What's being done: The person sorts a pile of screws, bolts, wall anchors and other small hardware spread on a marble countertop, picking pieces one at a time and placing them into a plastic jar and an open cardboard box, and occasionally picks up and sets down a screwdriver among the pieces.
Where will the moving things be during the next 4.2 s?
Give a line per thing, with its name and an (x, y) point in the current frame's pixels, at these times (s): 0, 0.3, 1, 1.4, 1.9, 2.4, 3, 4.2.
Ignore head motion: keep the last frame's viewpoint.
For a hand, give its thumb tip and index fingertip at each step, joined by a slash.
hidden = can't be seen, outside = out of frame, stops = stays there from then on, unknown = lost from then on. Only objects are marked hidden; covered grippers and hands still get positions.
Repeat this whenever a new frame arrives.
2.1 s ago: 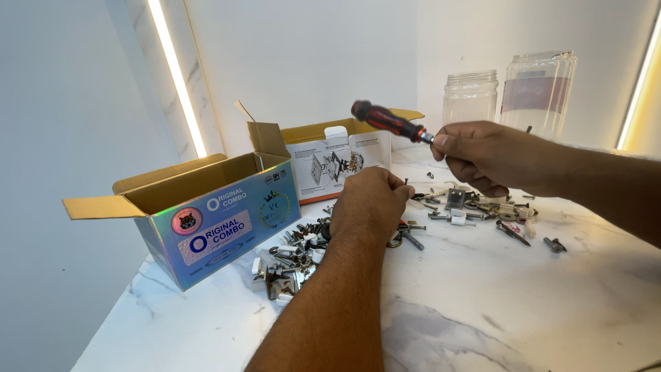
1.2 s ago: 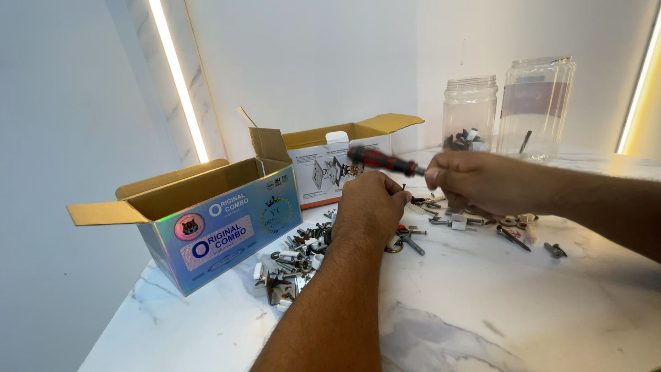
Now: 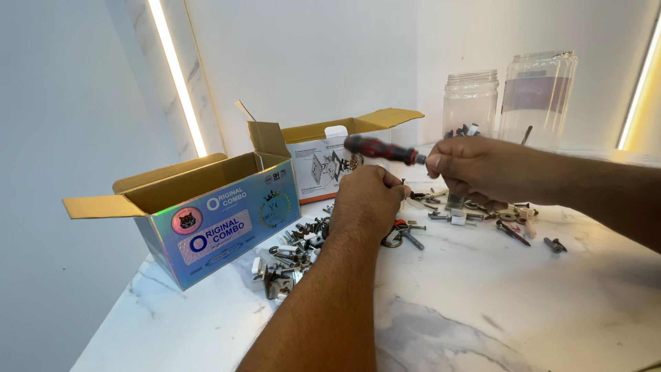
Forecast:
red and black screwdriver: (400, 154) (400, 155) (413, 106) (401, 159) (407, 138) (400, 142) (410, 134) (414, 203)
left hand: (408, 191)/(400, 198) (408, 191)/(400, 198) (406, 191)/(399, 199) (404, 188)/(396, 195) (402, 189)/(394, 195) (399, 186)/(392, 194) (400, 187)/(394, 193) (395, 164)/(390, 167)
right hand: (422, 160)/(442, 185) (421, 157)/(449, 183) (443, 129)/(445, 157) (426, 165)/(447, 194) (435, 147)/(440, 176) (424, 164)/(445, 190) (438, 151)/(445, 172) (431, 174)/(437, 177)

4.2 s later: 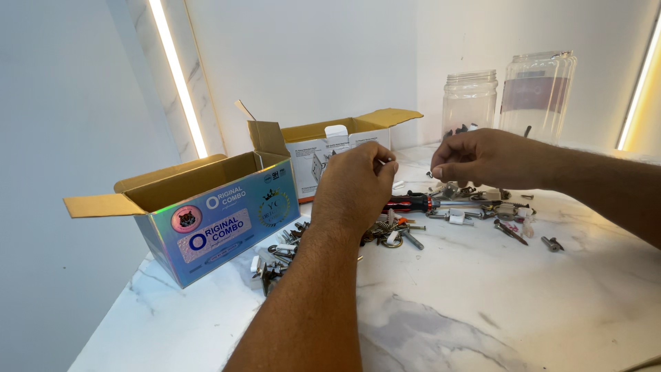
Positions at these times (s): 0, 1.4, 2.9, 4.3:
left hand: (393, 164)/(389, 167) (417, 185)/(411, 179) (345, 156)/(334, 142) (352, 194)/(355, 177)
right hand: (430, 174)/(436, 178) (443, 168)/(441, 173) (435, 175)/(434, 179) (455, 209)/(442, 201)

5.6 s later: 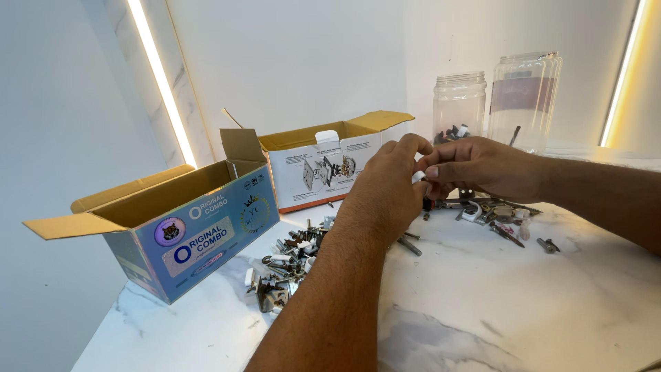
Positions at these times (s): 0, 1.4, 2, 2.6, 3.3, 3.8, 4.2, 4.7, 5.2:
short clear plastic jar with hardware: (459, 111) (459, 111) (459, 111) (459, 111) (459, 111) (459, 111) (459, 111) (457, 117) (446, 120)
white plastic cable clip: (418, 177) (425, 164) (448, 107) (465, 61) (459, 61) (455, 71) (458, 69) hidden hidden
left hand: (425, 187)/(422, 154) (414, 174)/(407, 178) (397, 191)/(398, 187) (403, 202)/(404, 206) stops
right hand: (430, 168)/(414, 182) (431, 173)/(417, 171) (454, 115)/(448, 104) (467, 83)/(465, 57) (466, 82)/(465, 61) (467, 94)/(455, 81) (464, 108)/(457, 78) (467, 102)/(462, 72) (467, 114)/(466, 72)

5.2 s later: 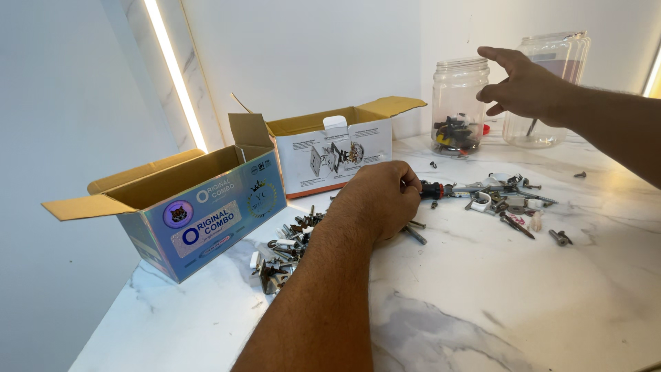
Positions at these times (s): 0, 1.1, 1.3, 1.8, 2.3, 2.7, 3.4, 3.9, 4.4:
red and black screwdriver: (428, 190) (426, 187) (425, 182) (421, 183) (429, 182) (433, 182) (414, 186) (414, 185) (394, 191)
left hand: (408, 195)/(414, 196) (414, 214)/(413, 202) (409, 210)/(410, 199) (401, 188)/(402, 192) (432, 210)/(414, 207) (435, 209)/(416, 205) (273, 118)/(261, 131) (273, 130)/(262, 143) (324, 112)/(312, 120)
right hand: (482, 101)/(484, 55) (453, 195)/(451, 186) (452, 185)/(454, 184) (458, 168)/(459, 168) (446, 173)/(446, 173) (446, 174)/(445, 177) (446, 176)/(442, 178) (446, 179)/(440, 180) (446, 187)/(440, 187)

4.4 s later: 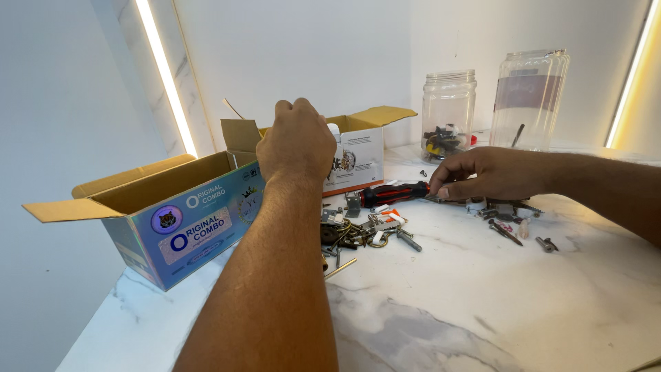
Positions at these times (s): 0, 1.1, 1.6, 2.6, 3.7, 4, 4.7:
round gray metal disc: hidden hidden hidden hidden (337, 308) (362, 249) (396, 167)
left hand: (318, 120)/(305, 128) (348, 172)/(344, 179) (396, 153)/(390, 160) (352, 207)/(330, 205) (319, 151)/(326, 184) (331, 165)/(331, 191) (397, 188)/(382, 174)
right hand: (437, 195)/(431, 196) (426, 247)/(390, 222) (413, 228)/(389, 218) (425, 184)/(416, 183) (353, 326)/(303, 313) (356, 280)/(343, 273) (400, 157)/(391, 163)

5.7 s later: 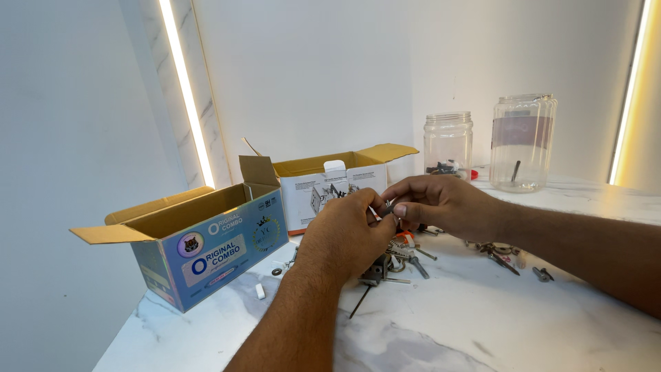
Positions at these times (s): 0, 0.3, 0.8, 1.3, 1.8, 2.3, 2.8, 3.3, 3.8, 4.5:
round gray metal disc: (389, 208) (391, 217) (393, 214) (391, 212) (388, 198) (395, 201) (403, 204) (407, 210) (413, 216) (401, 204)
left hand: (390, 221)/(377, 224) (387, 215)/(377, 223) (389, 213)/(379, 217) (384, 213)/(384, 204) (377, 198)/(380, 193) (400, 206)/(391, 203) (406, 208)/(401, 206) (422, 200)/(417, 215) (423, 235)/(406, 222) (420, 216)/(405, 203)
right hand: (401, 207)/(385, 205) (400, 215)/(389, 217) (401, 211)/(393, 214) (403, 210)/(394, 208) (402, 201)/(399, 196) (403, 207)/(405, 201) (407, 212)/(413, 208) (426, 204)/(430, 201) (424, 210)/(426, 208) (419, 199)/(422, 201)

